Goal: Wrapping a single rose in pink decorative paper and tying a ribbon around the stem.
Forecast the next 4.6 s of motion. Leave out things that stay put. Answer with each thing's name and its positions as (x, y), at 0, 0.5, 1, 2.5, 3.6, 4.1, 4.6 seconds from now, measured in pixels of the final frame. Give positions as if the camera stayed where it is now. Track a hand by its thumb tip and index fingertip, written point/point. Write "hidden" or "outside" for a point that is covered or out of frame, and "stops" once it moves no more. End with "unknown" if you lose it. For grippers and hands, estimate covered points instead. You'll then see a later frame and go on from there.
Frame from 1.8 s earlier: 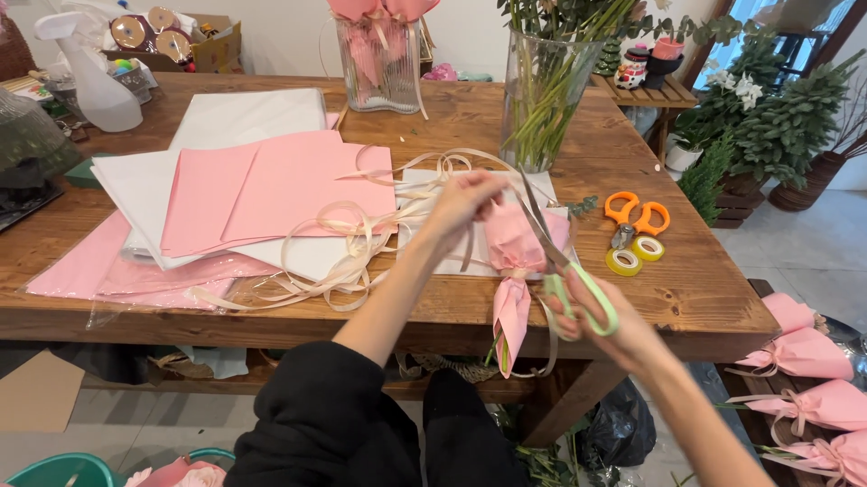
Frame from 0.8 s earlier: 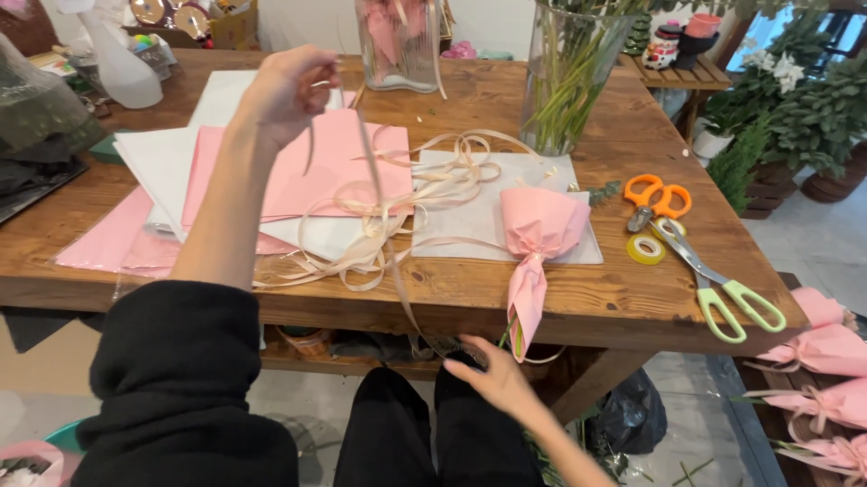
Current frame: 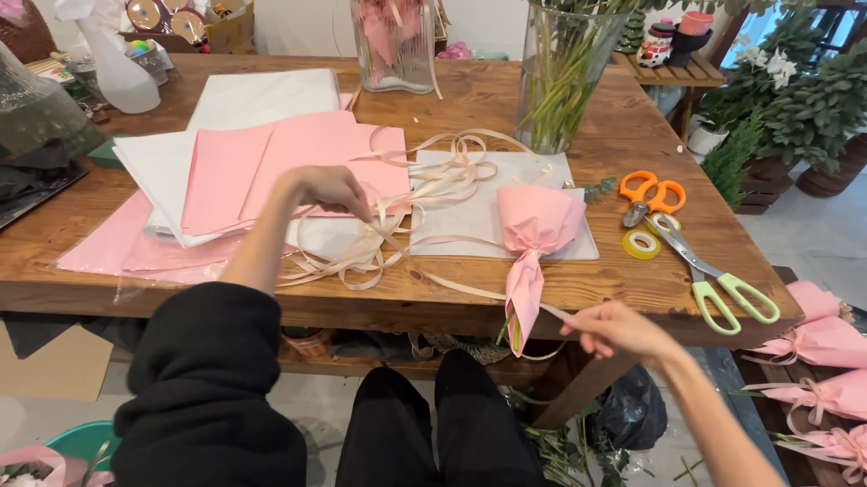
cut length of cream satin ribbon: (467, 288) (525, 261) (521, 256) (538, 254) (610, 158) (619, 143) (625, 110)
left hand: (369, 221)/(365, 218) (407, 185)/(406, 179) (388, 179)/(381, 182) (532, 85)/(521, 110) (631, 56)/(622, 43) (588, 83)/(616, 89) (624, 93)/(611, 117)
right hand: (569, 322)/(562, 336) (605, 263)/(602, 273) (620, 272)/(604, 267) (751, 124)/(698, 130) (655, 31)/(638, 54) (660, 54)/(651, 84) (655, 80)/(688, 114)

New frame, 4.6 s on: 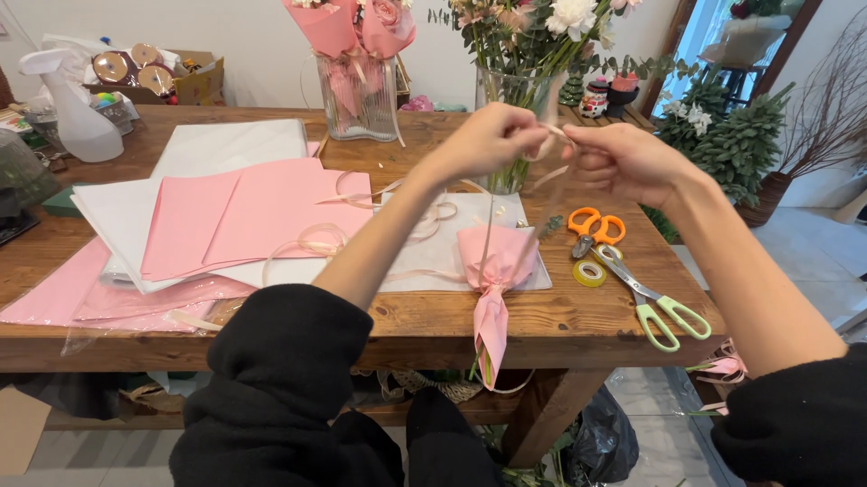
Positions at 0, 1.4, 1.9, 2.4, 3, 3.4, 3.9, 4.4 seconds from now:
cut length of cream satin ribbon: (547, 156) (483, 284) (493, 294) (496, 297) (509, 292) (511, 299) (516, 303) (519, 303)
left hand: (546, 142)/(538, 162) (470, 289)/(466, 294) (472, 299)/(470, 306) (470, 310)/(466, 311) (510, 290)/(513, 286) (506, 276)/(505, 272) (511, 294)/(512, 290) (509, 309)/(517, 304)
right hand: (567, 132)/(594, 158) (504, 282)/(501, 287) (513, 293)/(514, 300) (506, 297)/(510, 294) (506, 304)/(507, 300) (532, 307)/(526, 310) (545, 304)/(539, 316) (536, 303)/(540, 308)

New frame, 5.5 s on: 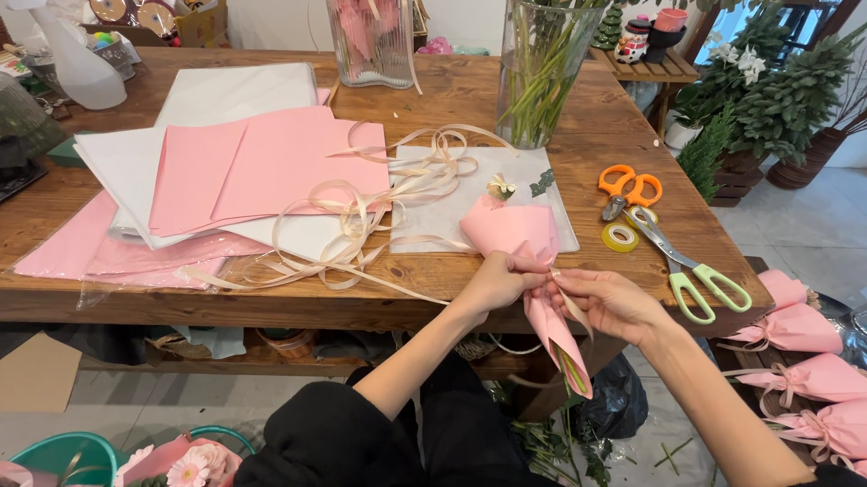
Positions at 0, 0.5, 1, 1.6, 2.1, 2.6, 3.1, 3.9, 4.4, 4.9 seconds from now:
cut length of cream satin ribbon: (553, 275) (536, 287) (532, 286) (532, 288) (543, 283) (542, 275) (537, 278) (530, 269) (521, 270) (522, 270)
left hand: (546, 278)/(550, 269) (548, 270)/(539, 284) (548, 272)/(541, 291) (551, 278)/(543, 287) (545, 282)/(547, 288) (541, 271)/(546, 277) (520, 272)/(535, 266) (524, 265)/(524, 263) (470, 262)/(475, 262) (483, 270)/(492, 250)
right hand: (558, 279)/(547, 275) (544, 293)/(538, 291) (551, 267)/(536, 252) (572, 284)/(566, 281) (556, 282)/(550, 281) (547, 276)/(545, 270) (546, 277)/(543, 274) (535, 275)/(535, 264) (562, 274)/(561, 271) (557, 284)/(551, 256)

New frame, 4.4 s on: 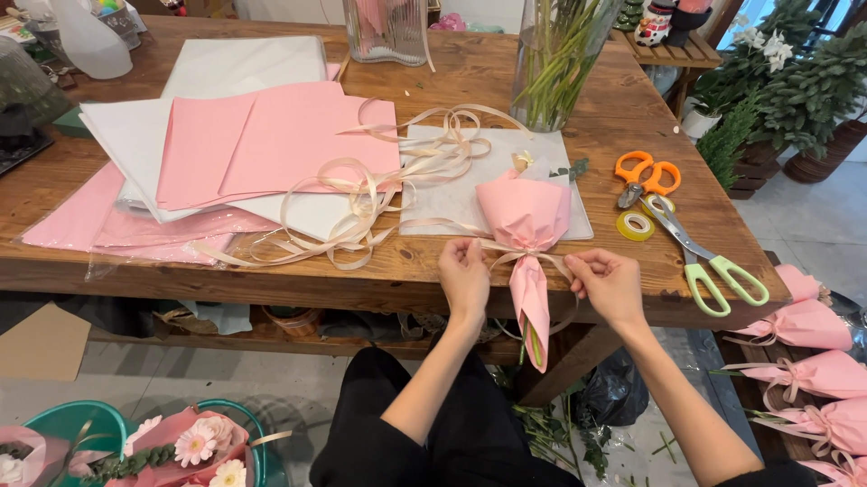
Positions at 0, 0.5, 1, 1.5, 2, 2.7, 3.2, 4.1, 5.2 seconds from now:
green-handled scissors: (696, 253) (696, 253) (696, 253) (696, 253) (696, 253) (689, 265) (715, 277) (507, 415) (638, 302)
left hand: (475, 244)/(480, 244) (489, 251)/(498, 232) (474, 252)/(472, 253) (465, 249)/(461, 258) (452, 286)/(458, 292) (497, 335)/(512, 350) (483, 358)/(500, 371) (469, 367)/(486, 400) (480, 327)/(489, 335)
right hand: (568, 259)/(567, 256) (562, 268)/(558, 240) (568, 250)/(559, 261) (570, 244)/(562, 254) (618, 264)/(608, 251) (698, 311)/(710, 311) (733, 322)/(732, 269) (528, 411)/(504, 414) (628, 314)/(653, 284)

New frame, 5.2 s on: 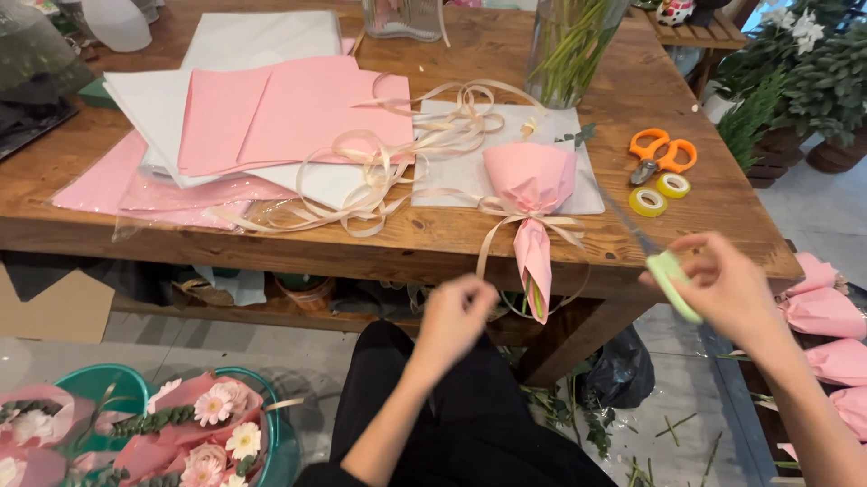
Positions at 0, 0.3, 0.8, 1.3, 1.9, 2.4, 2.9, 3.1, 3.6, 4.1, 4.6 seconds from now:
green-handled scissors: (653, 257) (655, 230) (689, 257) stops
pink paper-wrapped rose bouquet: (531, 207) (530, 210) (602, 216) (669, 195) (669, 200) (669, 193) (661, 191) (663, 180) (658, 183) (537, 208) (572, 220)
cut length of cream satin ribbon: (527, 216) (533, 220) (574, 246) (612, 219) (610, 224) (618, 220) (604, 222) (606, 215) (595, 220) (528, 225) (550, 230)
left hand: (491, 293)/(499, 301) (548, 232)/(505, 227) (564, 268)/(537, 244) (540, 270)/(532, 257) (542, 280)/(532, 255) (549, 275)/(542, 243) (541, 229)/(550, 226) (556, 268)/(555, 280) (571, 290)/(569, 298) (445, 231)/(445, 231) (505, 239)/(517, 222)
right hand: (641, 283)/(667, 255) (653, 254)/(665, 255) (588, 252)/(574, 237) (615, 223)/(609, 203) (611, 226)/(591, 209) (620, 228)/(599, 207) (613, 241)/(607, 221) (607, 222)/(598, 201) (595, 230)/(586, 202) (539, 228)/(526, 238) (560, 238)/(568, 259)

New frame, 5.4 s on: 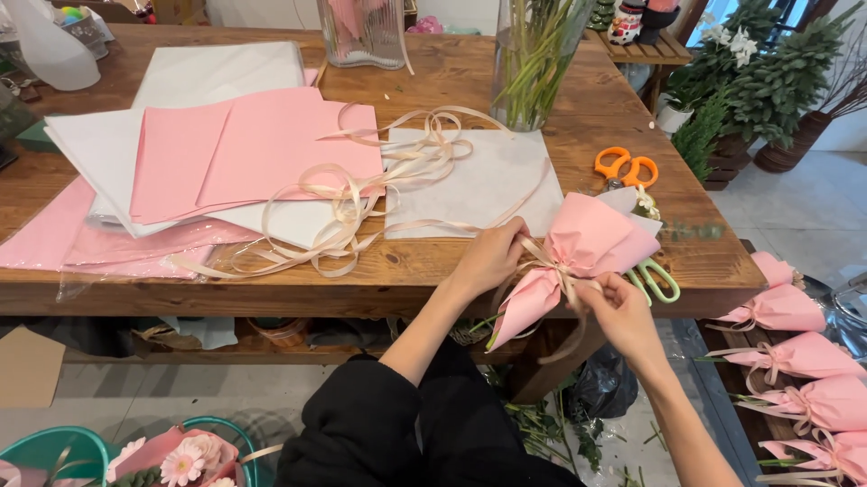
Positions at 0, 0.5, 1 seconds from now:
left hand: (520, 244)/(527, 238) (529, 229)/(530, 229) (513, 239)/(511, 245)
right hand: (576, 287)/(581, 294) (587, 298)/(585, 328) (603, 305)/(607, 332)

